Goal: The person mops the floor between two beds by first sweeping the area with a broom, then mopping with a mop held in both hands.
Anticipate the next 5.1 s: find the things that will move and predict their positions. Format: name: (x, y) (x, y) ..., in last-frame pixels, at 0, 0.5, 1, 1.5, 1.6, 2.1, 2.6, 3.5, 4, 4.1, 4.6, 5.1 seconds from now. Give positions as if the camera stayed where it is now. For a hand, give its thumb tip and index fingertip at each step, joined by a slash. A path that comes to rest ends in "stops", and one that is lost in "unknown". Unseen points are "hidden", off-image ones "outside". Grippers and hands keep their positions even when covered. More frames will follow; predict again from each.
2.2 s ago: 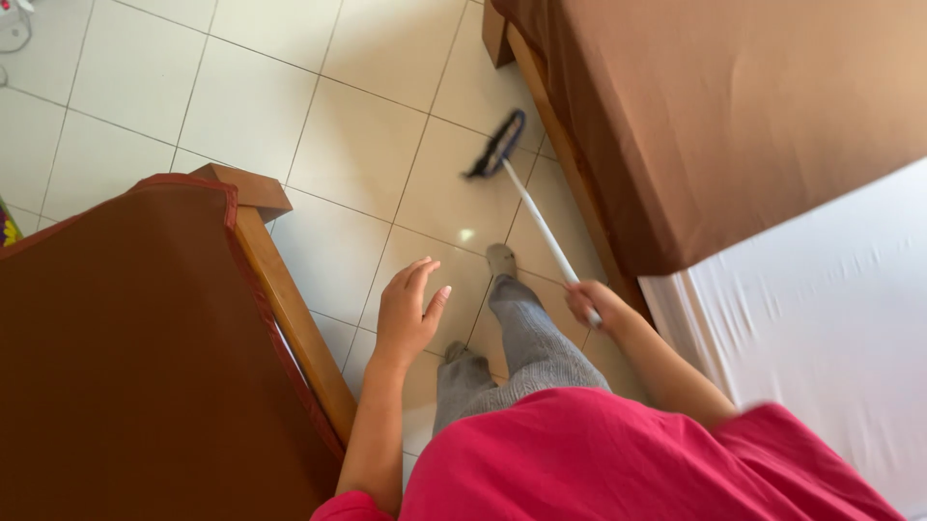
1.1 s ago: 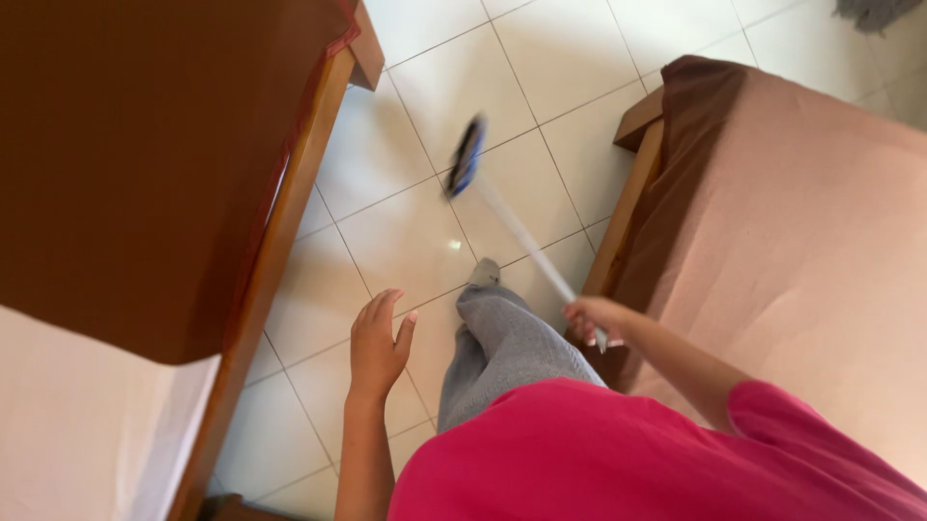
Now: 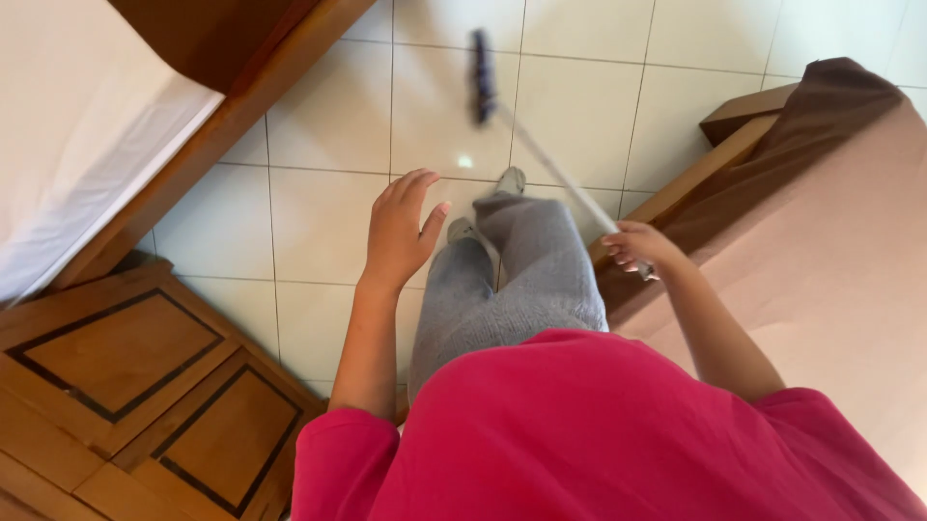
broom with white handle and blue-black head: (536, 151) (460, 156) (700, 44) (514, 72) (543, 30) outside (721, 95) (744, 98) outside outside outside outside
left hand: (444, 207)/(433, 178) (458, 163)/(444, 137) (574, 2)/outside outside outside outside outside outside outside outside outside outside
right hand: (605, 240)/(602, 238) (531, 198)/(529, 205) (702, 123)/(705, 130) (560, 120)/(567, 129) (589, 84)/(582, 92) (805, 57)/(799, 61) (782, 156)/(768, 160) (773, 129)/(781, 128) (801, 7)/(804, 20) (799, 21)/(804, 32) outside outside

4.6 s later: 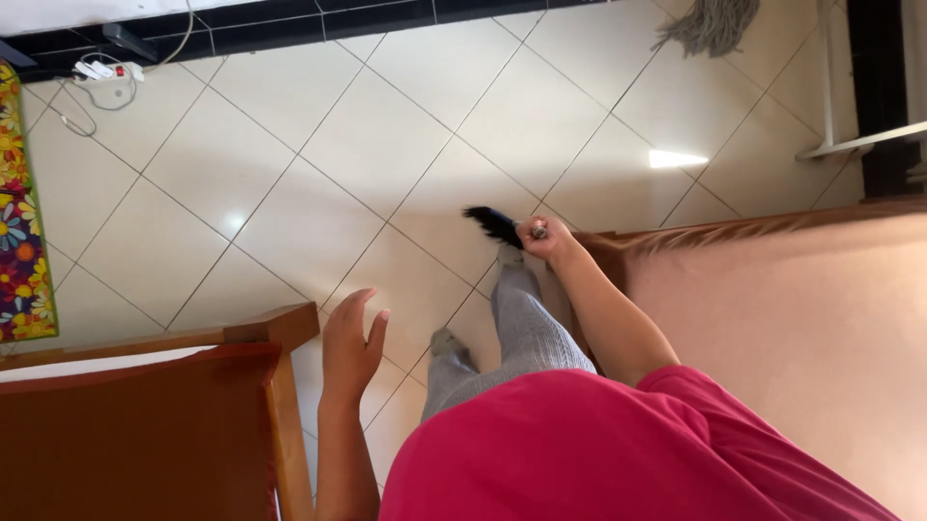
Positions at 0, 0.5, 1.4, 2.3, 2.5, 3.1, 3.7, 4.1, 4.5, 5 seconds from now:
broom with white handle and blue-black head: (513, 227) (532, 137) (505, 132) (549, 133) (552, 90) (567, 172) (535, 60) (405, 113) outside (458, 44)
left hand: (385, 310)/(372, 289) (409, 268)/(391, 254) (413, 251)/(393, 241) (460, 157)/(443, 140) (479, 124)/(466, 106) (480, 10)/outside outside outside outside outside
right hand: (529, 217)/(540, 220) (543, 214)/(554, 213) (571, 154)/(580, 159) (616, 142)/(624, 147) (589, 142)/(593, 141) (580, 182)/(577, 182) (560, 147)/(565, 155) (456, 145)/(463, 149) (595, 36)/(604, 46) (528, 65)/(521, 69)

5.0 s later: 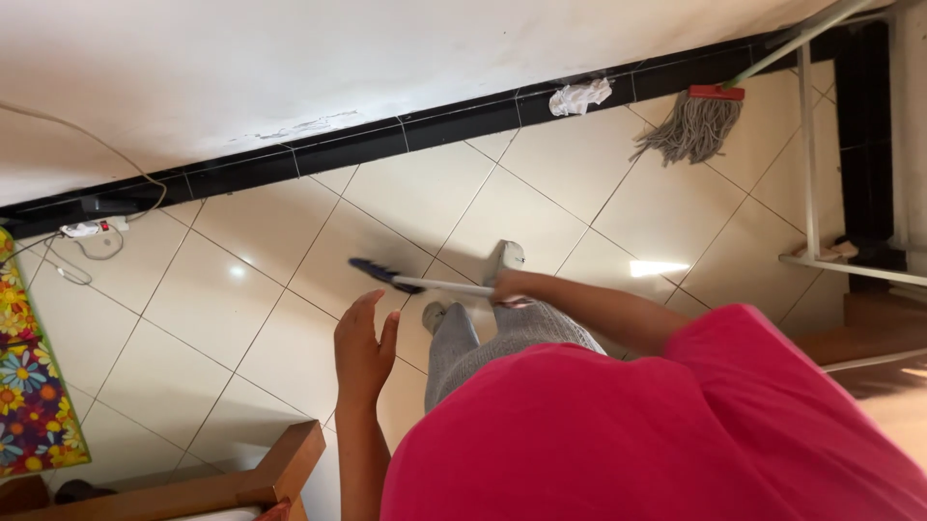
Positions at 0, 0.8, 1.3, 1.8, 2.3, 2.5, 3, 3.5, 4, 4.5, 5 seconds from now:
broom with white handle and blue-black head: (423, 282) (535, 193) (519, 249) (565, 231) (561, 347) (563, 256) (616, 348) (607, 256) (750, 352) (662, 201) (811, 215)
left hand: (395, 311)/(381, 292) (427, 283)/(412, 263) (482, 271)/(473, 247) (485, 270)/(487, 242) (450, 293)/(453, 269) (428, 297)/(430, 273) (476, 275)/(483, 252) (544, 256)/(547, 233) (646, 230)/(648, 207) (664, 214)/(664, 193) (719, 123)/(721, 104)
right hand: (491, 303)/(486, 298) (585, 264)/(587, 272) (582, 269)/(590, 274) (601, 337)/(600, 344) (561, 335)/(565, 344) (544, 276)/(547, 284) (578, 397)/(580, 402) (571, 295)/(574, 301) (697, 385)/(690, 387) (648, 265)/(654, 272) (763, 295)/(760, 301)

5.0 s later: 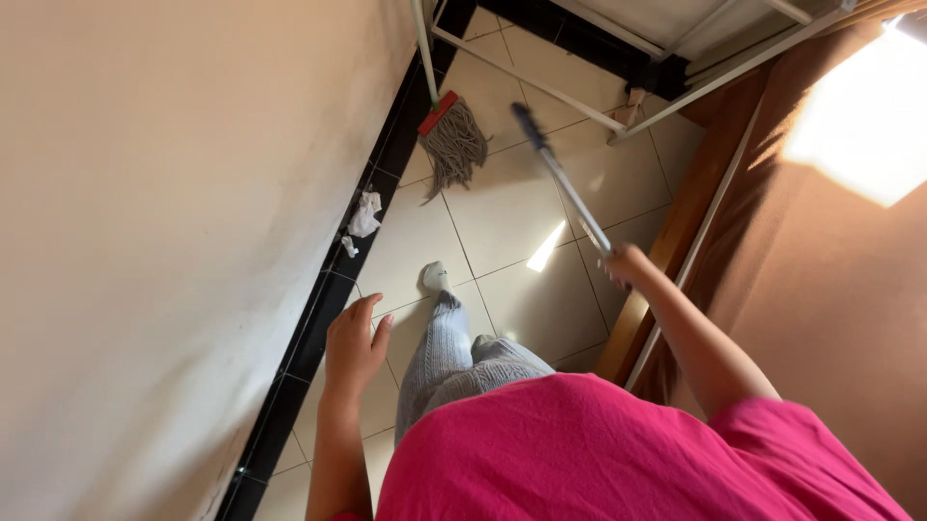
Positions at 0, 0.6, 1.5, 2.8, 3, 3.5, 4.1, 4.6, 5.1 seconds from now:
broom with white handle and blue-black head: (561, 177) (502, 268) (426, 230) (350, 199) (344, 189) (354, 211) (364, 170) stops
string mop with green handle and red clamp: (435, 101) (435, 101) (435, 101) (435, 101) outside (522, 80) (564, 245) outside outside
left hand: (390, 315)/(378, 296) (384, 235)/(376, 216) (373, 260)/(361, 242) (312, 162)/(315, 166) (299, 154)/(301, 159) (339, 180)/(354, 189) (559, 273)/(581, 232) outside outside
right hand: (598, 262)/(604, 261) (569, 330)/(570, 337) (479, 254)/(472, 258) outside outside (562, 66)/(557, 90) (609, 254)/(595, 275) outside outside

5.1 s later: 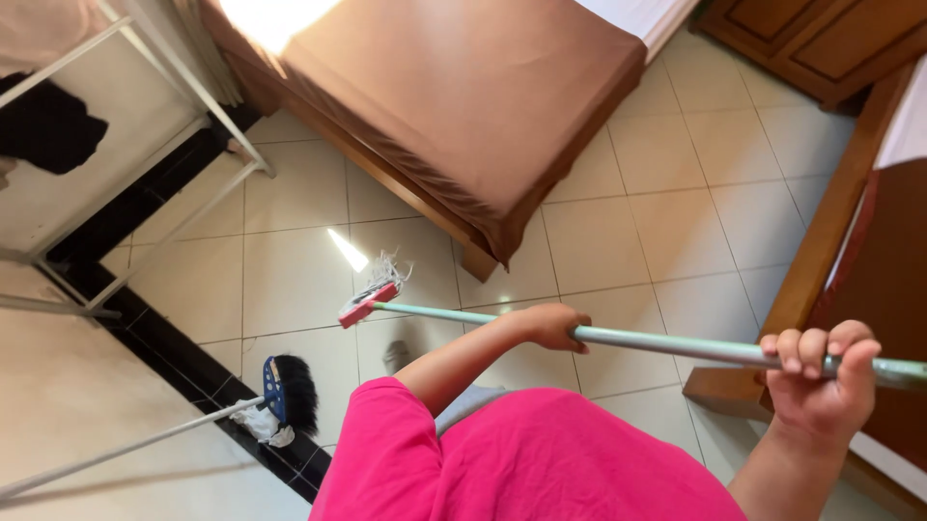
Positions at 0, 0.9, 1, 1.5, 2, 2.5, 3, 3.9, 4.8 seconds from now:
string mop with green handle and red clamp: (550, 329) (687, 323) (700, 303) (750, 236) (682, 215) (743, 160) (678, 195) (686, 143) (748, 82)
left hand: (583, 360)/(581, 343) (731, 316)/(741, 302) (754, 293)/(764, 279) (817, 193)/(830, 178) (743, 207)/(746, 201) (797, 162)/(799, 157) (743, 167)/(736, 174) (756, 95)/(744, 106) (803, 54)/(798, 54)
right hand: (876, 355)/(831, 370) outside outside outside (895, 142)/(901, 155) outside (886, 95)/(890, 113) (881, 3)/(890, 13) outside

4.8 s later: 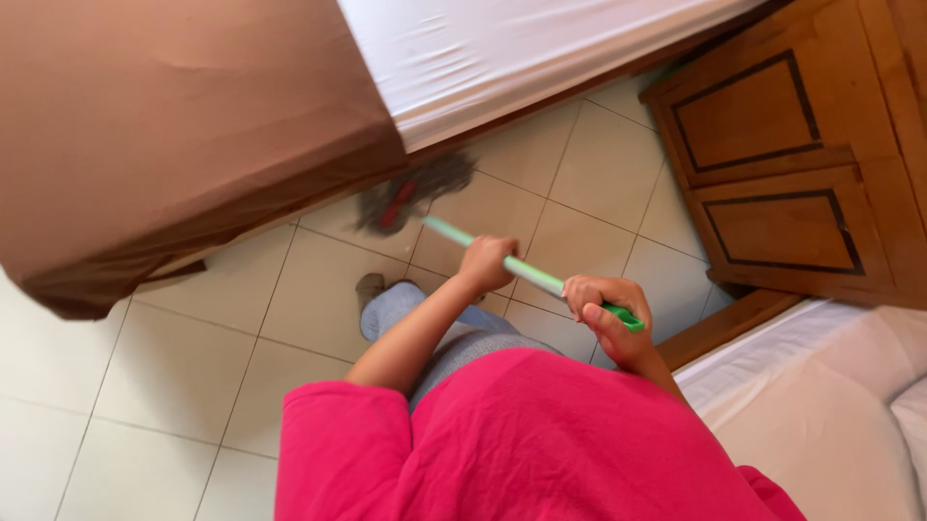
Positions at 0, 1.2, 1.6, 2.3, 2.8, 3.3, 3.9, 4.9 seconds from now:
string mop with green handle and red clamp: (478, 246) (632, 162) (698, 106) (777, 187) (780, 225) (853, 306) (832, 285) (821, 232)
left hand: (519, 263)/(512, 260) (650, 206)/(644, 204) (674, 156)/(685, 141) (731, 251)/(736, 245) (734, 268)/(749, 265) (786, 340)/(789, 336) (776, 325)/(787, 325) (769, 275)/(776, 272)
right hand: (587, 310)/(597, 322) (824, 178)/(819, 205) (762, 145)/(755, 153) outside/(892, 262) (866, 314)/(858, 310) outside outside outside

